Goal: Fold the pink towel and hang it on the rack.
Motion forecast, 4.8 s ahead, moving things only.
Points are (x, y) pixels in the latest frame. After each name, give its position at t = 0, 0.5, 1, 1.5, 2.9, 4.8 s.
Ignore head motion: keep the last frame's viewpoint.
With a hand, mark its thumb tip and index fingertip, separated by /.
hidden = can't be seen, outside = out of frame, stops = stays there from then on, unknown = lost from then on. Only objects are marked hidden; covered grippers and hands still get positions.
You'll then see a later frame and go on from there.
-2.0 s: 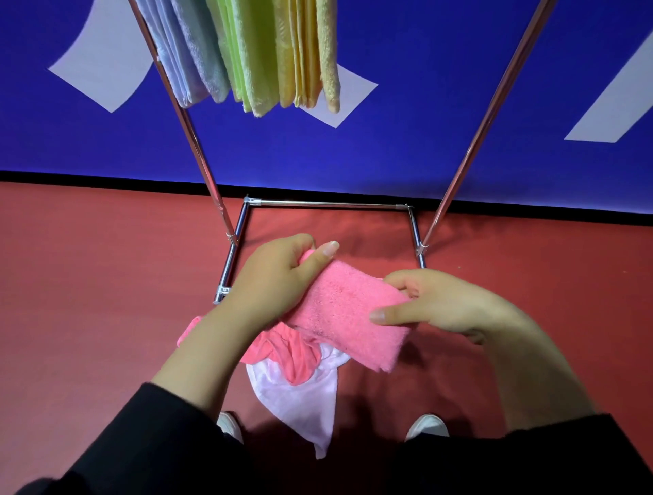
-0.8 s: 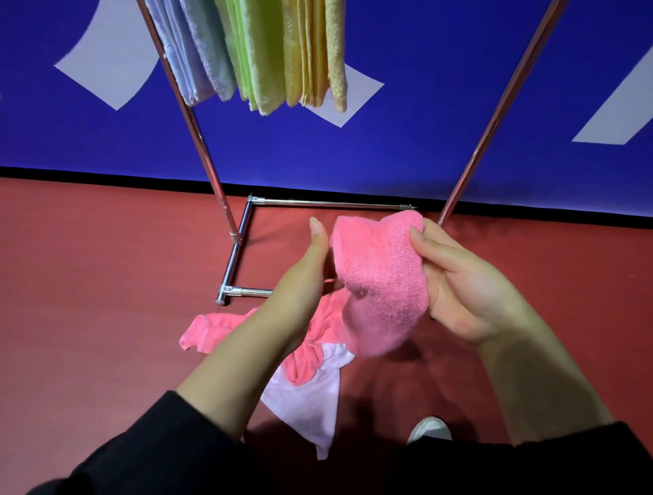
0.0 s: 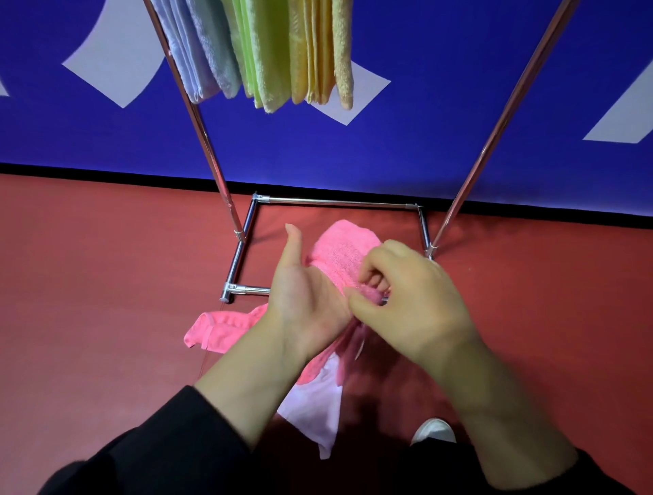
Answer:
pink towel: (345, 260) (343, 255) (343, 258) (356, 278) outside outside
left hand: (296, 218)/(368, 232) (324, 219)/(363, 236) (351, 271)/(364, 257) (373, 286)/(390, 254) unknown
right hand: (350, 291)/(366, 287) (357, 292)/(361, 291) (380, 246)/(390, 237) (374, 270)/(365, 257) unknown

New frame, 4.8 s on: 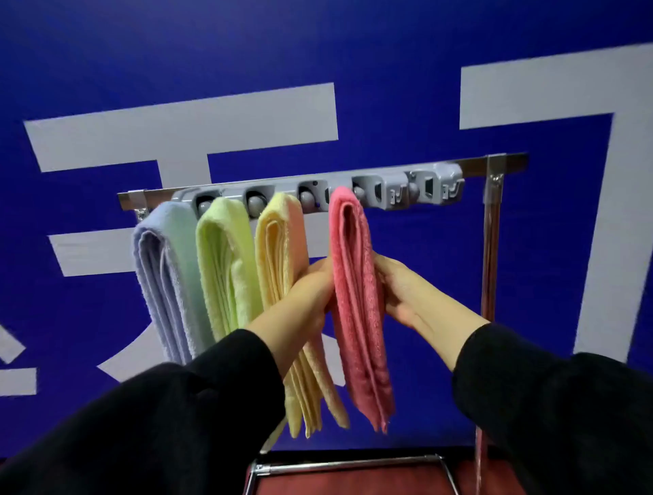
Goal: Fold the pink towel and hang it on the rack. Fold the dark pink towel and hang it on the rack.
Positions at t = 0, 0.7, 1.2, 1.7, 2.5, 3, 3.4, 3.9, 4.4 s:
pink towel: (357, 301) (358, 283) (349, 286) (352, 297) stops
dark pink towel with a label: (309, 383) (309, 383) (309, 383) (309, 383) (309, 383) (309, 383) (309, 383) outside outside
left hand: (359, 257)/(363, 266) (368, 401)/(378, 403) (358, 410)/(359, 408) (315, 340)/(312, 350) outside outside outside outside outside
right hand: (358, 246)/(345, 264) (378, 406)/(372, 410) (369, 403)/(370, 402) (379, 323)/(387, 312) outside outside outside outside outside

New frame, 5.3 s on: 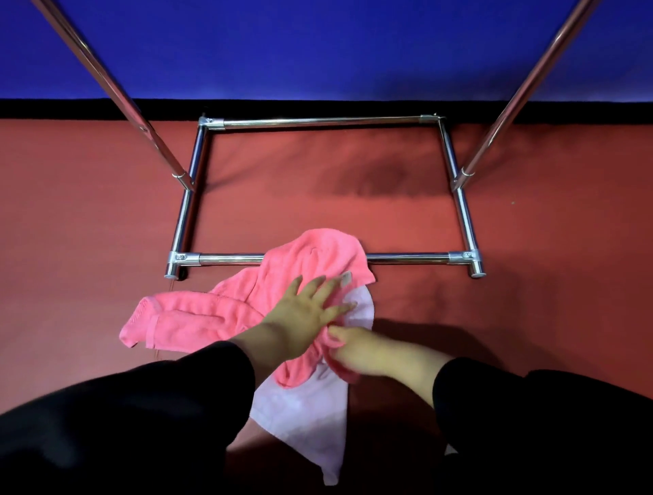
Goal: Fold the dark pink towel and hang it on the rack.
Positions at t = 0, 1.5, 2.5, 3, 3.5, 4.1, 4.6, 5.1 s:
dark pink towel with a label: (270, 296) (262, 329) (292, 347) hidden hidden hidden hidden hidden
left hand: (310, 319)/(353, 295) (350, 356)/(334, 342) (278, 312)/(275, 305) (152, 189)/(169, 181) unknown
right hand: (332, 353)/(325, 342) (367, 340)/(365, 334) (447, 311)/(438, 306) (552, 195)/(531, 177) unknown

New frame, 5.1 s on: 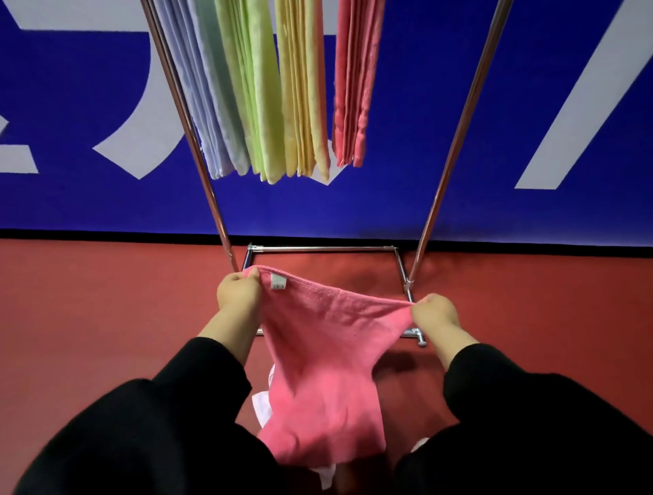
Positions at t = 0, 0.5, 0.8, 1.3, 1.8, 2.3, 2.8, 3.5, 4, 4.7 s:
dark pink towel with a label: (326, 373) (332, 359) (331, 345) (320, 327) (323, 327) (324, 325) (327, 327) (323, 325) (324, 324) (326, 316)
left hand: (252, 269)/(256, 274) (283, 269)/(287, 273) (303, 251)/(310, 256) (305, 243)/(315, 254) (312, 240)/(325, 251) (334, 250)/(338, 249) (334, 253)/(342, 251) (329, 243)/(334, 249) (335, 245)/(340, 250) (297, 240)/(299, 243)
right hand: (420, 313)/(415, 312) (385, 283)/(384, 282) (364, 262)/(364, 265) (362, 264)/(339, 248) (339, 262)/(330, 259) (333, 253)/(338, 254) (340, 251)/(343, 255) (352, 271)/(361, 252) (351, 289)/(349, 274) (380, 258)/(387, 260)

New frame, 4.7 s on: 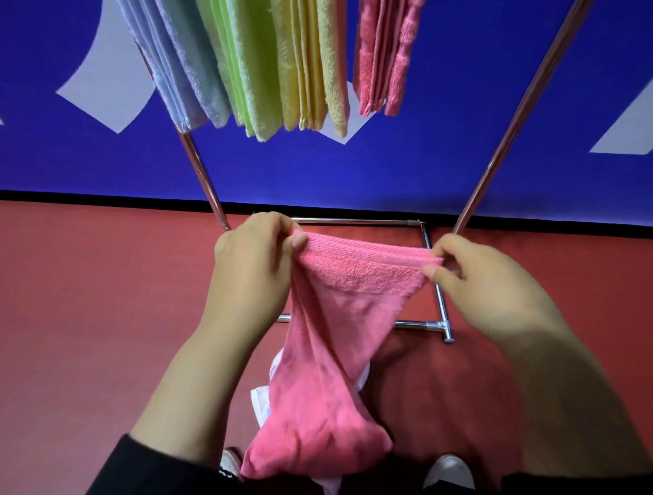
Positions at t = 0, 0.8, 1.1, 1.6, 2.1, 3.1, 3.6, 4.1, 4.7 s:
dark pink towel with a label: (335, 352) (332, 377) (345, 414) hidden hidden (327, 426) (328, 411) (336, 401) (346, 397)
left hand: (295, 233)/(297, 238) (258, 203)/(265, 212) (210, 149)/(225, 158) unknown
right hand: (421, 264)/(432, 266) (451, 240)/(452, 233) (535, 178)/(561, 164) unknown

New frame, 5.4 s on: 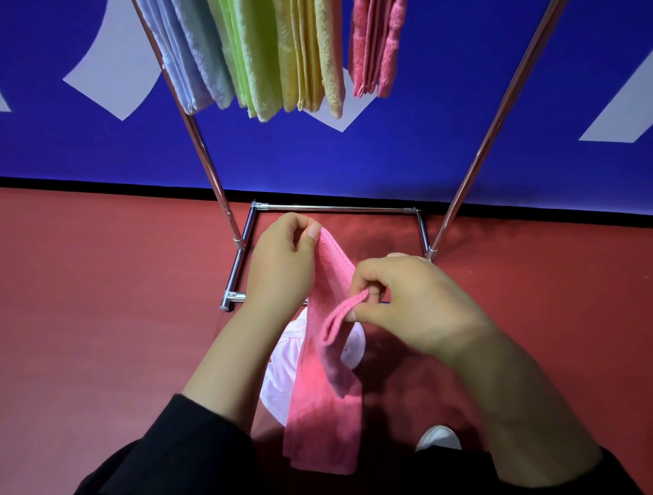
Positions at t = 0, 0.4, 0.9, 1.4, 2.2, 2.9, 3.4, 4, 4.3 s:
dark pink towel with a label: (329, 352) (330, 356) (336, 369) (340, 353) (344, 347) (347, 337) stops
left hand: (310, 226)/(318, 231) (315, 233)/(324, 244) (347, 266)/(352, 270) (349, 242)/(359, 252) (368, 245)/(372, 246) (356, 230)/(361, 225) (355, 228)/(362, 225) (355, 218)/(357, 238) (402, 270)/(383, 251)
right hand: (345, 312)/(353, 303) (335, 310)/(347, 309) (336, 301)/(352, 298) (351, 270)/(356, 276) (381, 243)/(381, 258) (386, 241)/(418, 186) (386, 254)/(385, 241) (384, 250)/(391, 236) (390, 242)/(393, 231)

